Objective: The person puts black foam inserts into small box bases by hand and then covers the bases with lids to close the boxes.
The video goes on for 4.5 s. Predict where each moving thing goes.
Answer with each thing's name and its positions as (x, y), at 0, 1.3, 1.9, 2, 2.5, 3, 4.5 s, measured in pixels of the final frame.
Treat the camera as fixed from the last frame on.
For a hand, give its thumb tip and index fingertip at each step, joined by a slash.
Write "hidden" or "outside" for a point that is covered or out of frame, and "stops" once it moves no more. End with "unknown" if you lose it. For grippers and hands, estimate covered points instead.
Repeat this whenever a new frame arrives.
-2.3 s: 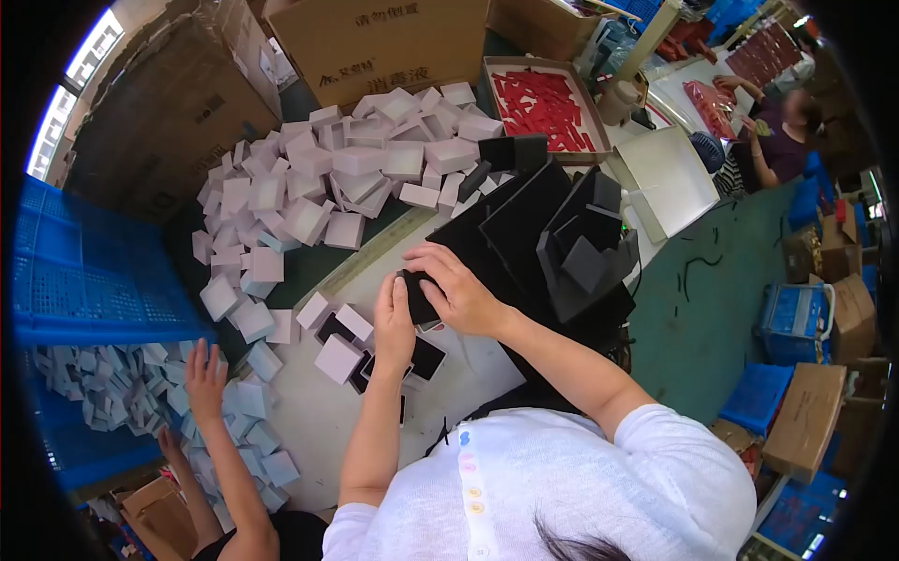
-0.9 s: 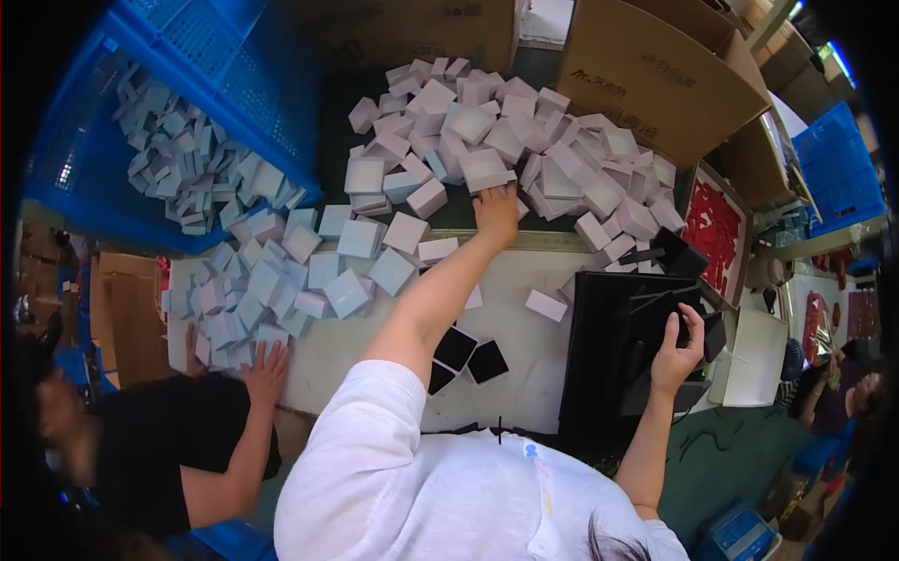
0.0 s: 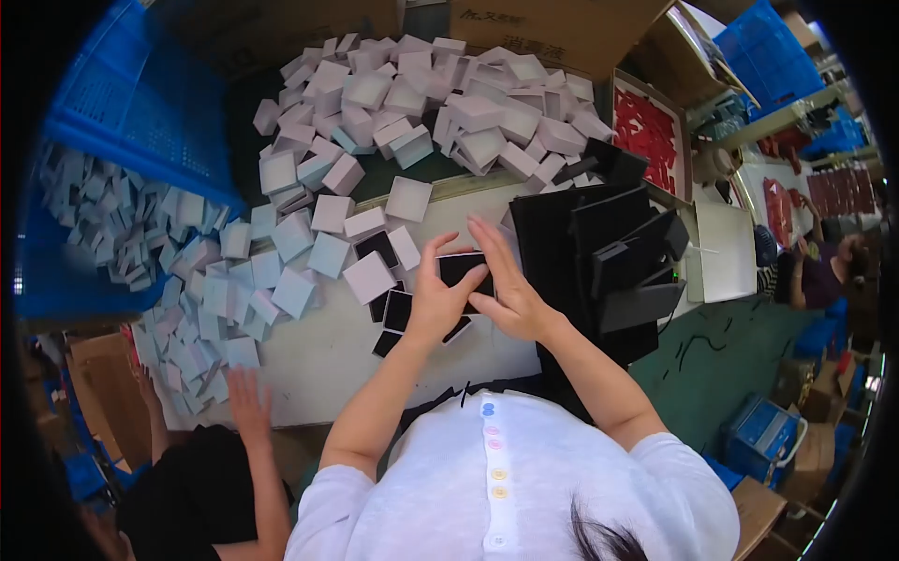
small pink box base: (462, 278) (448, 319) stops
small pink box base: hidden (510, 253) (508, 275) (507, 292) (486, 258) (487, 275) (487, 275)
small pink box base: hidden hidden hidden hidden hidden (481, 148) (463, 175)
black foam strip: hidden (550, 278) (533, 238) (539, 227) (537, 223) (547, 218) hidden
black foam strip: (639, 306) (639, 306) (639, 306) (639, 306) (639, 306) (639, 306) (660, 267)
left hand: (486, 265)/(465, 238) (537, 253)/(530, 235) (523, 283)/(526, 271) (522, 283)/(525, 271) (494, 266)/(477, 241) (468, 153)/(451, 158) (456, 175)/(453, 163)
right hand: (478, 298)/(473, 226) (577, 272)/(548, 235) (527, 239)/(548, 221) (529, 231)/(556, 209) (536, 227)/(554, 211) (554, 215)/(565, 202) (691, 254)/(688, 236)

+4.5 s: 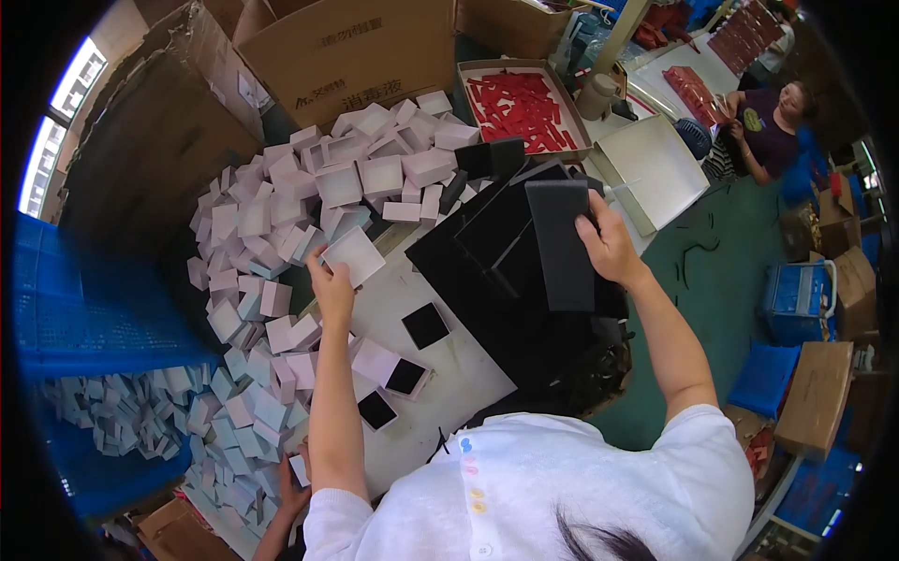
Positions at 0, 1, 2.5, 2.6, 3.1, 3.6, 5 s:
small pink box base: (354, 258) (404, 274) (373, 326) (376, 339) hidden hidden hidden
small pink box base: hidden hidden hidden hidden hidden (304, 321) (388, 379)
black foam strip: (563, 244) (484, 253) (516, 265) stops
black foam insert: hidden hidden (437, 369) (437, 369) (459, 350) (435, 347) (369, 392)
left hand: (346, 263)/(342, 252) (383, 272)/(389, 256) (345, 318)/(350, 301) (365, 328)/(364, 312) (303, 262)/(285, 248) (319, 342)/(314, 336) (410, 375)/(378, 319)
right hand: (581, 218)/(572, 200) (440, 285)/(418, 243) (379, 255)/(363, 255) (396, 264)/(383, 262) (468, 365)/(458, 351) (452, 367)/(429, 355) (418, 409)/(386, 377)

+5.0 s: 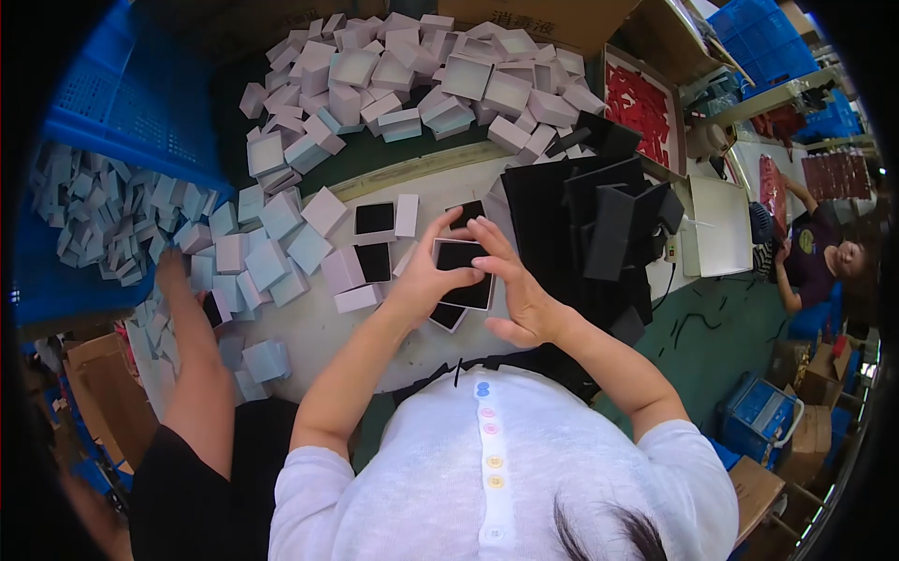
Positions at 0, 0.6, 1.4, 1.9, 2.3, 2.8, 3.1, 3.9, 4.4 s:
small pink box base: (461, 273) (333, 187) hidden hidden hidden hidden hidden hidden hidden
small pink box base: hidden hidden hidden (457, 156) (449, 162) (519, 197) (503, 210) hidden hidden
small pink box base: hidden hidden hidden hidden (469, 86) (469, 86) (469, 86) (464, 86) (539, 176)
black foam insert: (462, 273) (333, 183) hidden hidden hidden hidden hidden hidden hidden
black foam strip: hidden hidden hidden hidden (560, 220) (533, 228) (527, 237) (565, 309) (538, 182)
left hand: (485, 280)/(466, 211) (346, 206)/(317, 165) (443, 122)/(434, 102) (432, 137)/(409, 127) (445, 149)/(448, 139) (536, 192)/(528, 187) (525, 226)/(520, 197) (449, 96)/(439, 100) (526, 148)/(534, 140)
right hand: (486, 319)/(476, 268) (656, 227)/(665, 198) (589, 213)/(588, 193) (573, 201)/(569, 181) (585, 203)/(583, 185) (531, 214)/(528, 190) (529, 203)/(532, 184) (570, 301)/(561, 280) (546, 177)/(540, 142)

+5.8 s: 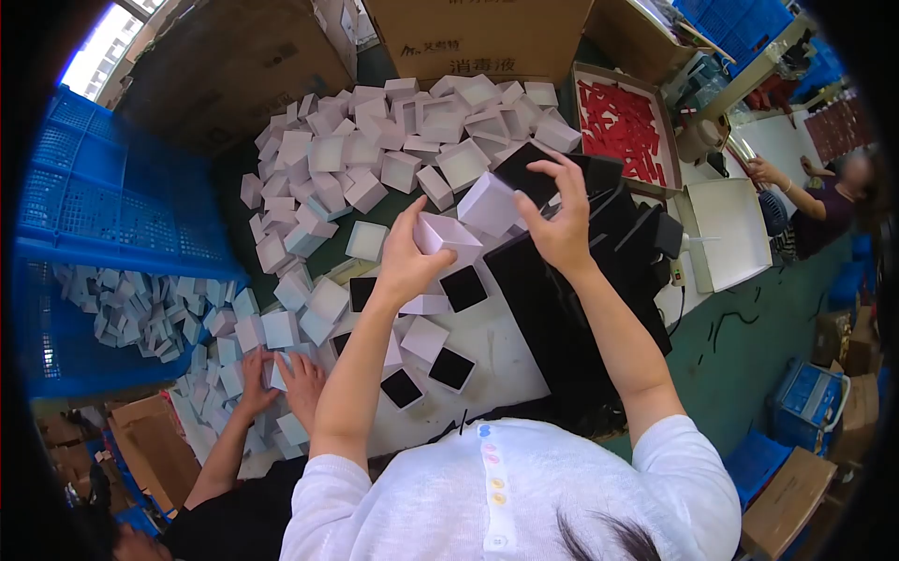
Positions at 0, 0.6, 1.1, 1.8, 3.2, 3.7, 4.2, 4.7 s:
small pink box base: (447, 241) (434, 297) hidden hidden hidden hidden hidden hidden
small pink box base: (489, 205) (463, 230) (474, 227) (436, 250) (435, 281) (410, 296) (393, 307) (396, 303)
black foam strip: hidden hidden (616, 258) (568, 247) (504, 285) (566, 259) (571, 261) (563, 255)
left hand: (453, 259)/(431, 192) (445, 299)/(415, 237) (476, 248)/(468, 206) (441, 272)/(429, 225) (421, 286)/(394, 258) (416, 269)/(394, 244) (372, 301)/(380, 283) (463, 267)/(456, 263)
right hand: (524, 196)/(538, 166) (570, 277)/(602, 235) (604, 264)/(623, 241) (558, 267)/(579, 226) (492, 310)/(502, 254) (555, 260)/(578, 207) (560, 269)/(589, 227) (558, 275)/(578, 233)

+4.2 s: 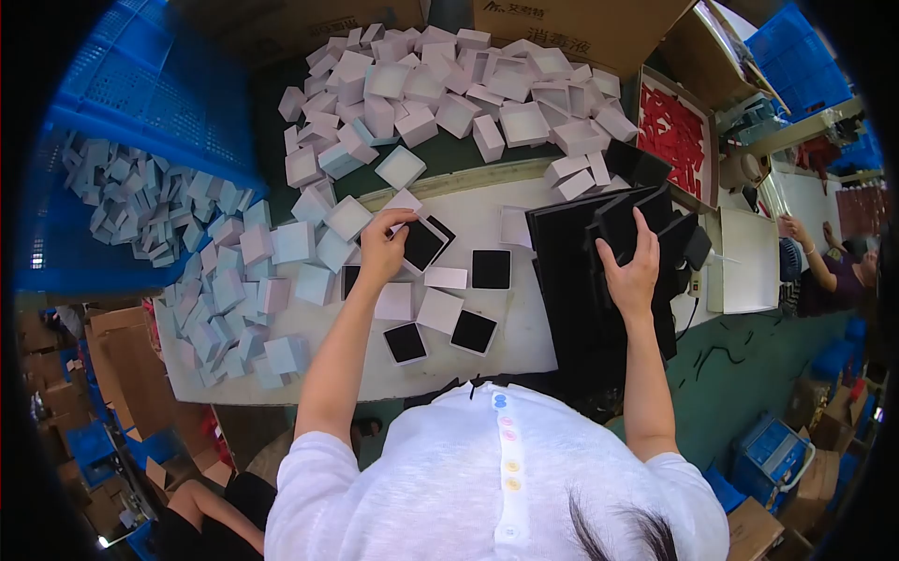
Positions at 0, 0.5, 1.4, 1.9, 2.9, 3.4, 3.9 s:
small pink box base: (515, 227) (511, 228) (498, 225) (395, 167) stops
black foam strip: (618, 236) (614, 227) (550, 239) hidden hidden hidden hidden
black foam insert: hidden hidden hidden hidden hidden (690, 239) (716, 229)
left hand: (403, 232)/(417, 215) (498, 223)/(490, 217) (517, 232)/(497, 196) (533, 256)/(544, 201) (540, 282)/(540, 247) (558, 267)/(569, 225) (527, 149)/(518, 145)
right hand: (606, 241)/(642, 208) (604, 245)/(634, 210) (533, 271)/(551, 200) (601, 263)/(632, 216) (537, 323)/(550, 229) (698, 264)/(702, 228) (728, 232)/(735, 221)

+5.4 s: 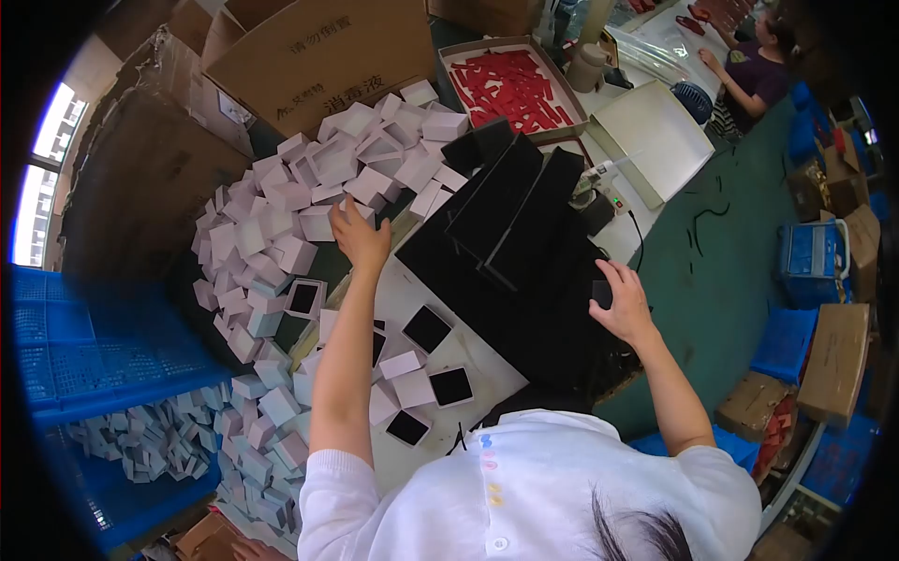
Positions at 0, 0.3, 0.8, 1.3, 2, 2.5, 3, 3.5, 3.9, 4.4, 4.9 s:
small pink box base: (357, 216) (350, 229) (556, 302) (579, 322) (546, 304) (385, 389) hidden hidden hidden hidden hidden
small pink box base: hidden hidden hidden hidden hidden hidden (304, 212) (394, 306) (386, 353) hidden hidden
black foam insert: (601, 295) (601, 295) (618, 290) (661, 265) (553, 306) (382, 387) hidden hidden hidden hidden hidden
black foam insert: hidden hidden hidden hidden hidden (600, 217) (611, 228) (399, 307) (385, 352) hidden hidden
left hand: (387, 222)/(359, 194) (369, 240)/(332, 214) (558, 333)/(555, 269) (577, 346)/(585, 297) (545, 301)/(536, 266) (399, 375)/(378, 326) (316, 228)/(316, 219) (365, 290)/(381, 269) (395, 353)/(358, 313) (399, 251)/(386, 248) (355, 264)/(332, 248)
right hand: (598, 301)/(605, 259) (595, 302)/(605, 262) (613, 288)/(624, 252) (672, 262)/(670, 260) (599, 243)/(597, 214) (600, 220)/(610, 215) (612, 225)/(618, 209) (406, 344)/(383, 295) (447, 259)/(438, 211) (465, 237)/(462, 200) (412, 288)/(390, 230)

